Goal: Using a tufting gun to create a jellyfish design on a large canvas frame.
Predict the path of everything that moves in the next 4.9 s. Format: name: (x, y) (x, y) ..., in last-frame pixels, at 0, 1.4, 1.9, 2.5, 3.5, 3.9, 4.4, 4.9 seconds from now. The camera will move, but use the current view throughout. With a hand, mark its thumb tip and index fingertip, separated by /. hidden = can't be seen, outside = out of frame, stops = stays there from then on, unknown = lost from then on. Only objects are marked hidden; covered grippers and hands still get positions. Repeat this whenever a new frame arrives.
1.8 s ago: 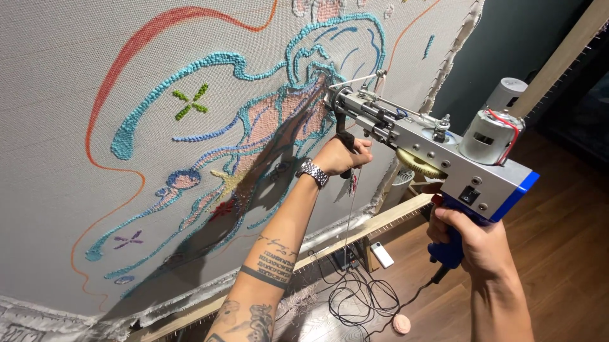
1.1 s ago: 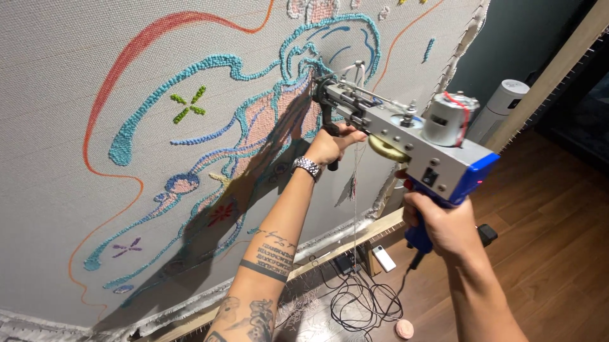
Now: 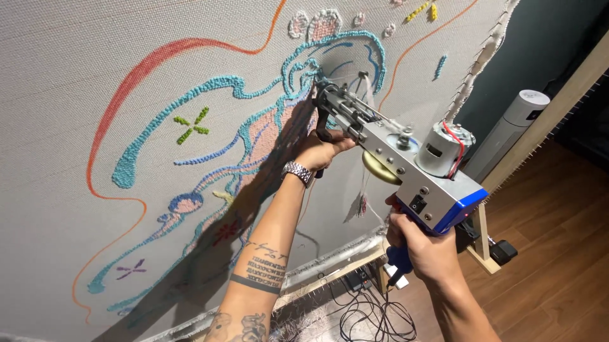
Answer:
silver and blue tufting gun: (400, 163) (497, 193) (507, 189) (516, 192) (486, 194) (480, 198) (470, 199) (480, 209)
left hand: (349, 143)/(346, 138) (415, 169)/(402, 166) (418, 169)/(425, 156) (424, 160)/(431, 153) (402, 171)/(409, 169) (399, 187)/(407, 184) (393, 189)/(400, 195) (400, 196)/(406, 204)
right hand: (396, 216)/(391, 211) (498, 261)/(496, 251) (507, 264)/(500, 244) (512, 269)/(494, 231) (494, 263)/(492, 260) (500, 273)/(495, 263) (497, 273)/(481, 250) (505, 282)/(484, 256)

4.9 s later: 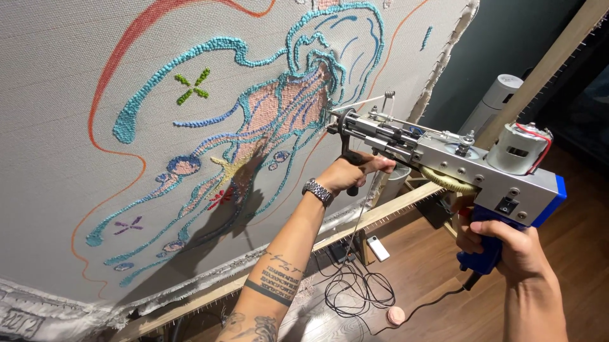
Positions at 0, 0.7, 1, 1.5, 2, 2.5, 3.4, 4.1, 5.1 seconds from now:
silver and blue tufting gun: (459, 167) (460, 170) (463, 169) (462, 170) (461, 164) (456, 149) (444, 143) (435, 139) (391, 138)
left hand: (387, 160)/(392, 168) (378, 166)/(389, 166) (387, 162)/(393, 168) (386, 169)/(391, 174) (387, 158)/(384, 167) (388, 133)/(385, 139) (378, 130)/(375, 135) (372, 126)/(371, 131) (349, 116)/(340, 122)
right hand: (478, 229)/(460, 209) (481, 228)/(469, 209) (481, 228)/(465, 209) (483, 231)/(464, 202) (477, 224)/(461, 208) (463, 209)/(458, 202) (448, 200)/(436, 185) (443, 197)/(433, 186) (395, 187)/(393, 185)

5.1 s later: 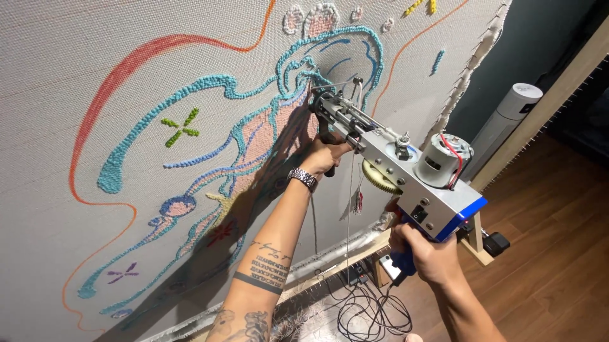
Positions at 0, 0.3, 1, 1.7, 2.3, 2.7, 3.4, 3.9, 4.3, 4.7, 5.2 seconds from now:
silver and blue tufting gun: (398, 171) (399, 173) (419, 171) (493, 194) (528, 196) (528, 207) (515, 209) (478, 205) (462, 190) (454, 182) (420, 166)
left hand: (353, 145)/(344, 151) (356, 143)/(352, 141) (362, 147)/(355, 148) (405, 167)/(407, 168) (322, 114)/(313, 100) (316, 101)/(315, 96) (349, 173)/(333, 168) (393, 190)/(384, 171) (390, 173)/(392, 174) (390, 171)/(390, 168) (371, 152)/(369, 148)
right hand: (403, 227)/(401, 225) (399, 225)/(398, 228) (418, 230)/(412, 202) (496, 269)/(493, 252) (528, 275)/(520, 259) (528, 282)/(506, 246) (517, 284)/(507, 257) (497, 284)/(477, 249) (473, 262)/(459, 241) (465, 253)/(444, 227) (418, 230)/(427, 234)

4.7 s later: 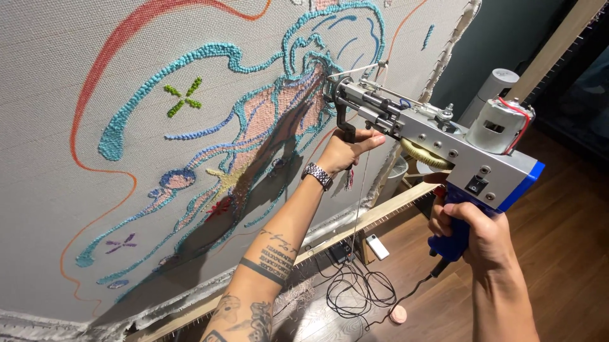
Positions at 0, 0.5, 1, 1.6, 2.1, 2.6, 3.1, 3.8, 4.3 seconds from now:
silver and blue tufting gun: (441, 147) (409, 134) (384, 139) (388, 132) (441, 141) (484, 156) (483, 159) (450, 162) (458, 161)
left hand: (381, 141)/(380, 139) (362, 124)/(360, 122) (340, 118)/(335, 114) (344, 113)/(340, 113) (377, 131)/(381, 130) (402, 140)/(405, 143) (397, 154)/(392, 157) (375, 156)/(378, 160) (380, 158)/(382, 163)
right hand: (450, 209)/(432, 188) (408, 191)/(416, 193) (380, 187)/(386, 198) (388, 186)/(384, 176) (448, 205)/(443, 191) (493, 229)/(484, 204) (494, 233)/(478, 196) (471, 223)/(452, 204) (481, 227)/(464, 202)

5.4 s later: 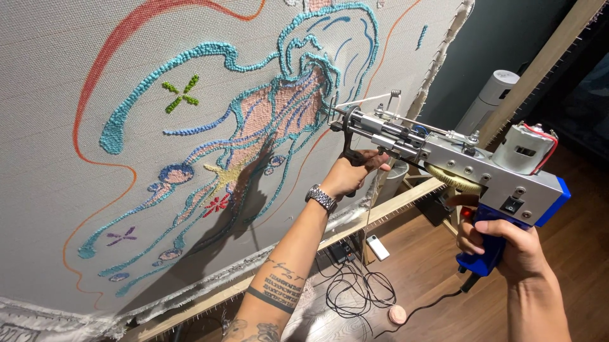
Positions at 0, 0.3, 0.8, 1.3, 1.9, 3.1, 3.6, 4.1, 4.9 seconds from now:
silver and blue tufting gun: (466, 165) (468, 167) (471, 168) (465, 159) (451, 149) (442, 144) (443, 144) (425, 137) (442, 151)
left hand: (384, 156)/(383, 158) (387, 157)/(389, 163) (388, 163)/(391, 168) (394, 153)/(389, 154) (384, 139)/(377, 136) (376, 134)/(364, 136) (377, 135)/(366, 136) (365, 125)/(356, 129) (372, 140)/(367, 135)
right hand: (483, 228)/(472, 204) (485, 229)/(468, 202) (489, 232)/(463, 201) (479, 226)/(468, 198) (461, 212)/(444, 185) (448, 204)/(433, 181) (450, 205)/(437, 177) (433, 195)/(423, 183) (449, 210)/(425, 183)

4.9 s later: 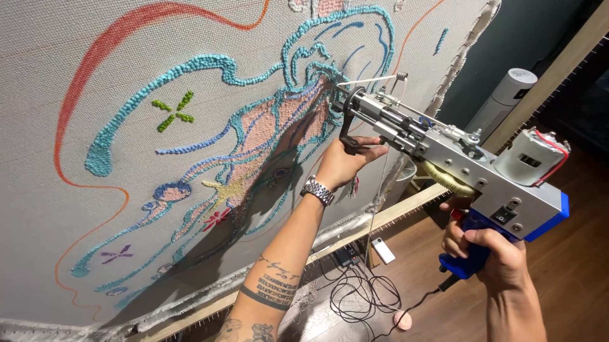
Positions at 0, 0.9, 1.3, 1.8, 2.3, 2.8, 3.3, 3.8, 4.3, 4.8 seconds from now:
silver and blue tufting gun: (463, 168) (459, 160) (425, 156) (395, 161) (393, 157) (397, 155) (458, 166) (472, 170) (475, 175) (517, 176)
left hand: (384, 152)/(378, 146) (382, 147)/(375, 141) (365, 136)/(355, 134) (334, 126)/(318, 147) (330, 122)/(317, 103) (334, 123)/(323, 134) (389, 152)/(385, 156) (402, 154)/(395, 157) (405, 154)/(397, 160) (424, 143)/(426, 146)
right hand: (471, 235)/(444, 203) (465, 226)/(453, 200) (428, 221)/(424, 202) (384, 218)/(375, 190) (385, 214)/(377, 196) (391, 210)/(382, 186) (466, 241)/(460, 227) (484, 249)/(473, 225) (490, 255)/(480, 233) (527, 265)/(512, 234)

